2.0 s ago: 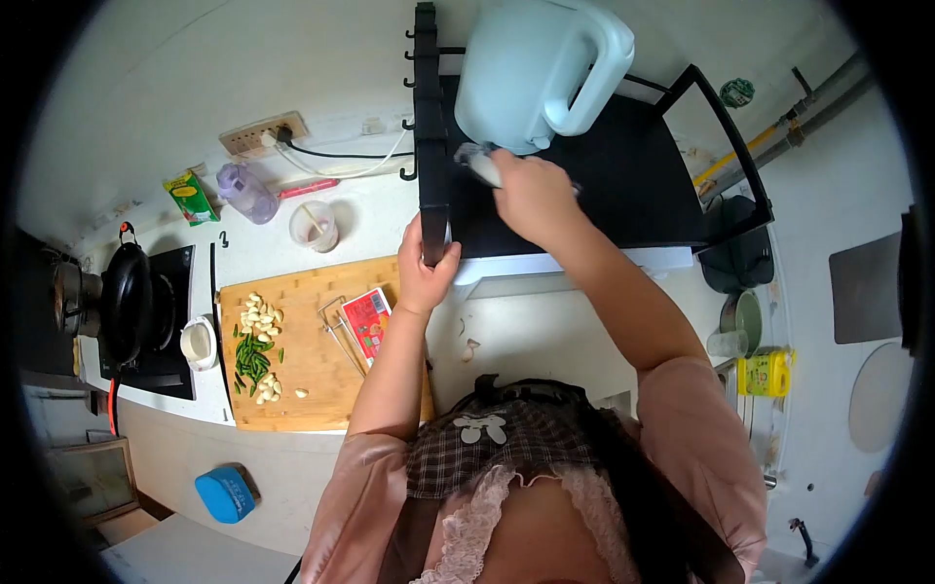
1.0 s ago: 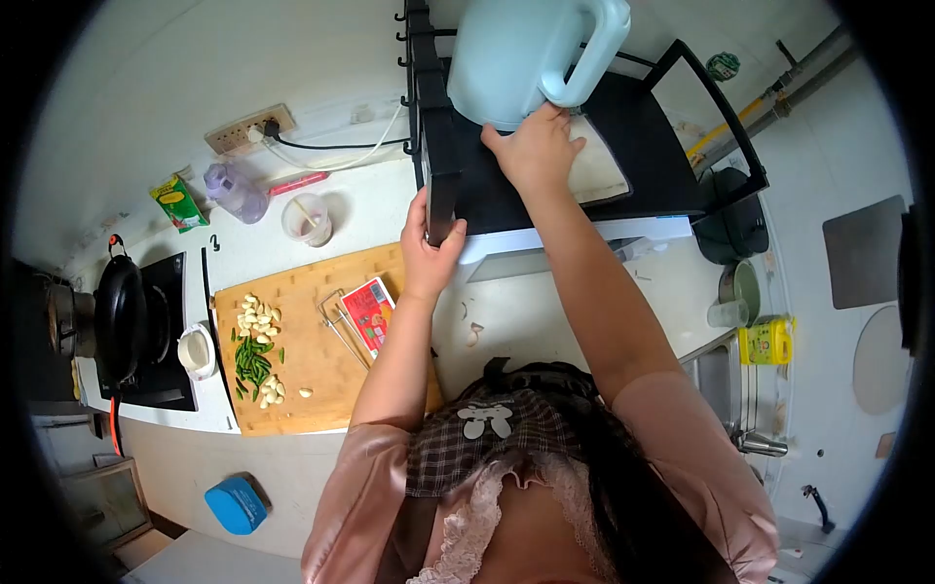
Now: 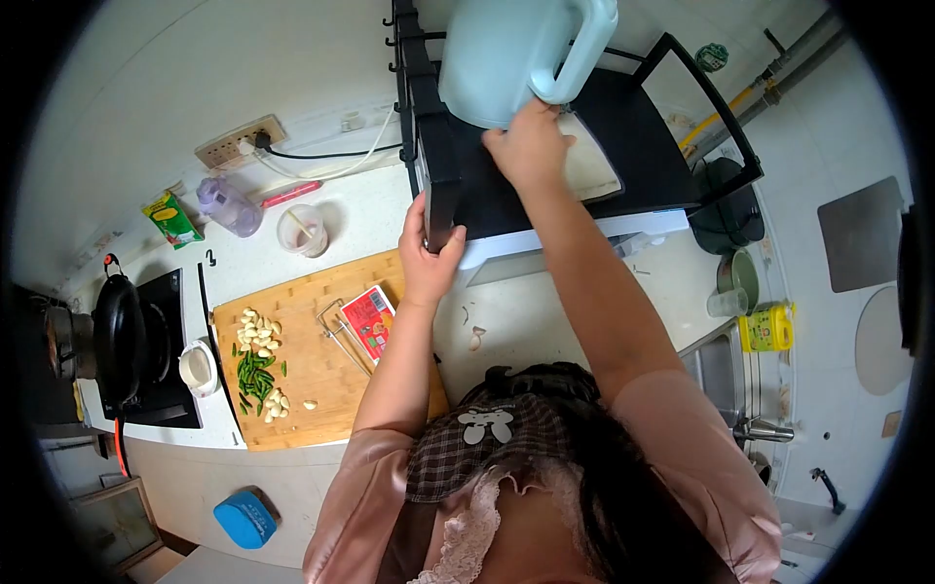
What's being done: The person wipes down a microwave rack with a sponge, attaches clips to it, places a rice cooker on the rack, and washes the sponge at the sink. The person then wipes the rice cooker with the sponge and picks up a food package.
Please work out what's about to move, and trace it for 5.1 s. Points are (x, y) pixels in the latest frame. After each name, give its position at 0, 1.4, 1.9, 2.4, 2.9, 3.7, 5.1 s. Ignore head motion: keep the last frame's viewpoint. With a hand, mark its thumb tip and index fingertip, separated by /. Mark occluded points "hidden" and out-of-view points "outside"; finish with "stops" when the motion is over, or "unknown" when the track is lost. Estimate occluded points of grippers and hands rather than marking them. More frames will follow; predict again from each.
gray and white sponge cloth: (587, 162) (607, 183) (537, 142) (571, 188) (677, 189) (699, 184) (603, 306)
left hand: (456, 232)/(435, 190) (524, 184)/(525, 150) (472, 115)/(467, 116) (538, 153)/(531, 143) (626, 204)/(613, 166) (530, 254)/(539, 245) (384, 129)/(397, 127)
right hand: (492, 131)/(548, 100) (539, 82)/(563, 40) (542, 84)/(561, 57) (548, 81)/(571, 47) (651, 184)/(641, 164) (693, 184)/(705, 150) (582, 331)/(579, 311)

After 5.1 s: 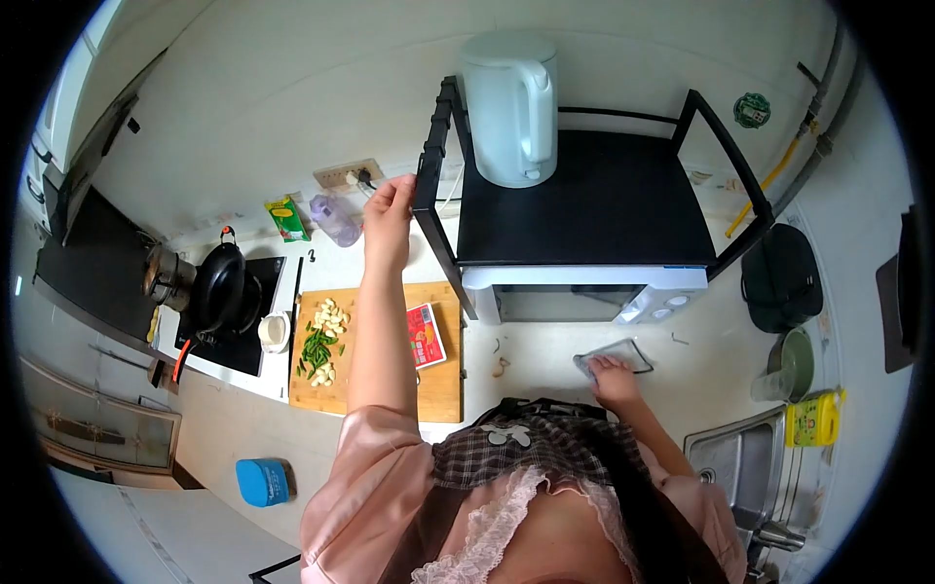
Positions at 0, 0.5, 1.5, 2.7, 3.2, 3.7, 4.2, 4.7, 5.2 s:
black clip-on hook: (416, 187) (568, 307) (566, 360) (599, 343) (584, 348) (574, 340) (573, 335) (607, 341) (635, 356)
black clip-on hook: hidden hidden (407, 117) (443, 110) (444, 102) (445, 101) (439, 113) (443, 101) (443, 95)
left hand: (408, 179)/(420, 179) (560, 312)/(565, 299) (396, 102)/(403, 144) (433, 119)/(440, 112) (427, 153)/(435, 149) (438, 103)/(444, 99) (430, 113)/(436, 113) (438, 90)/(433, 77) (441, 89)/(443, 84)
right hand: (593, 380)/(595, 361) (582, 313)/(565, 287) (570, 347)/(562, 349) (607, 334)/(599, 338) (590, 340)/(582, 344) (580, 333)/(573, 338) (568, 338)/(566, 339) (596, 342)/(590, 333) (645, 338)/(624, 345)

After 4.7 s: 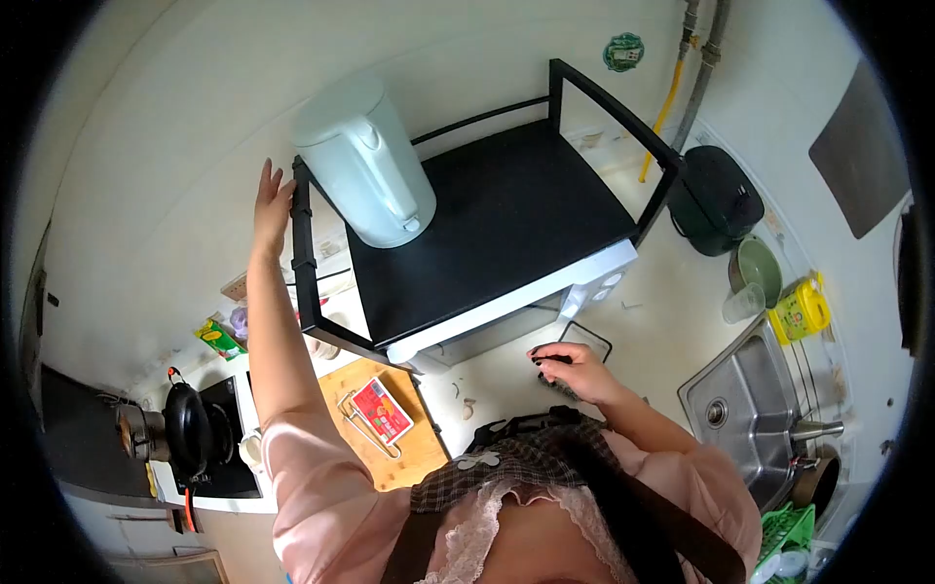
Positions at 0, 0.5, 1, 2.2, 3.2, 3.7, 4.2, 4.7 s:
black clip-on hook: (552, 358) (586, 360) (604, 352) (590, 67) (575, 72) (604, 74) (588, 67) (581, 69)
left hand: (290, 177)/(283, 163) (294, 173)/(296, 165) (286, 231)/(283, 216) (289, 304)/(287, 284) stops
right hand: (541, 364)/(532, 357) (590, 337)/(571, 354) (604, 342)/(600, 341) (593, 65)/(584, 61) (588, 79)/(570, 61) (606, 80)/(598, 63) (597, 71)/(586, 65) (593, 67)/(581, 64)

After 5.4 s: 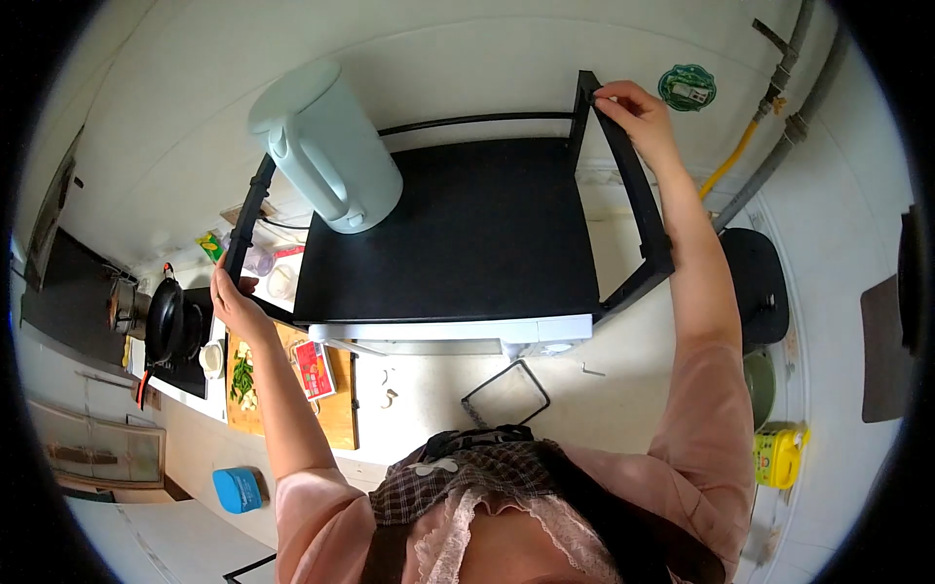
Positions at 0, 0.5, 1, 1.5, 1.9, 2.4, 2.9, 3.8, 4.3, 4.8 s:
black clip-on hook: hidden hidden (236, 236) (237, 235) (242, 228) (390, 298) (439, 308) (651, 153) (649, 166) (649, 167)
left hand: (218, 273)/(225, 252) (217, 272)/(227, 254) (208, 251)/(217, 229) (236, 238)/(238, 224) (245, 226)/(249, 239) (417, 341)/(411, 241) (475, 341)/(477, 272) (649, 164)/(643, 138) (658, 180)/(653, 159) (636, 169)/(650, 151)
right hand: (602, 102)/(601, 97) (621, 115)/(611, 110) (686, 157)/(652, 147) (682, 248)/(658, 223) (671, 264)/(642, 240) (628, 335)/(634, 275) (687, 141)/(676, 129) (658, 129)/(643, 129) (658, 185)/(656, 148) (653, 186)/(658, 147)

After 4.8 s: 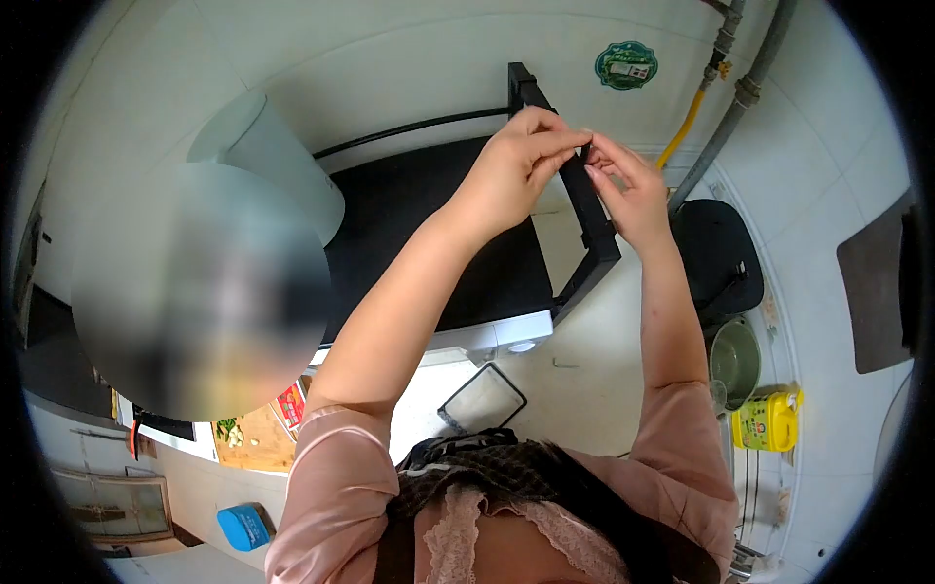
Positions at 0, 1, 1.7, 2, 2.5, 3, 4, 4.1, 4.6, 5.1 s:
blue long-handled brush: hidden hidden hidden hidden hidden hidden hidden (769, 551) (660, 233) (585, 126)
left hand: (568, 156)/(581, 135) (595, 501)/(621, 496) outside outside outside/(600, 582) (551, 559)/(547, 552) (504, 530)/(503, 518) (476, 517)/(476, 505) (401, 477)/(404, 469) (408, 466)/(407, 459)
right hand: (591, 171)/(591, 130) (583, 485)/(587, 483) outside outside unknown

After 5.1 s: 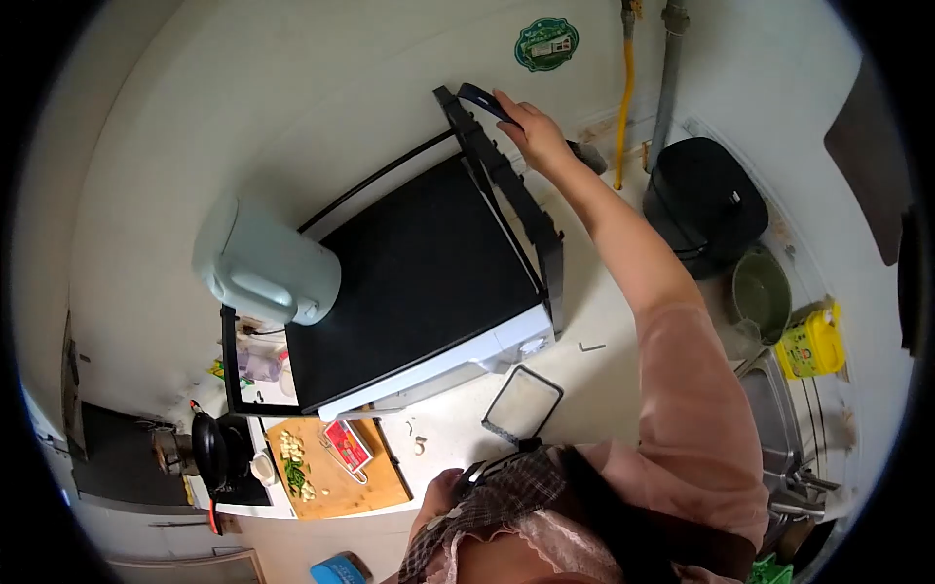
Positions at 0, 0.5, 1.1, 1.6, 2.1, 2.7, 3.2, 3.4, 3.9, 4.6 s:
blue long-handled brush: (519, 123) (500, 121) (485, 137) (480, 140) (479, 151) (502, 188) hidden hidden hidden hidden
metal wire tongs: (342, 456) (342, 456) (342, 456) (342, 456) (342, 456) (342, 456) (342, 456) (342, 456) (341, 450) (365, 463)
left hand: (464, 480)/(463, 474) (464, 464)/(462, 460) (465, 458)/(464, 455) (467, 459)/(465, 458) (468, 459)/(465, 458) (470, 461)/(468, 456) (456, 481)/(456, 480) (431, 488)/(434, 490) (358, 469)/(359, 473) (340, 495)/(346, 490)
right hand: (502, 125)/(497, 92) (494, 130)/(485, 103) (482, 146)/(477, 118) (481, 157)/(480, 121) (494, 171)/(495, 139) (585, 282)/(585, 271) (583, 359)/(584, 348) (555, 382)/(555, 368) (526, 431)/(522, 419) (434, 464)/(430, 446)

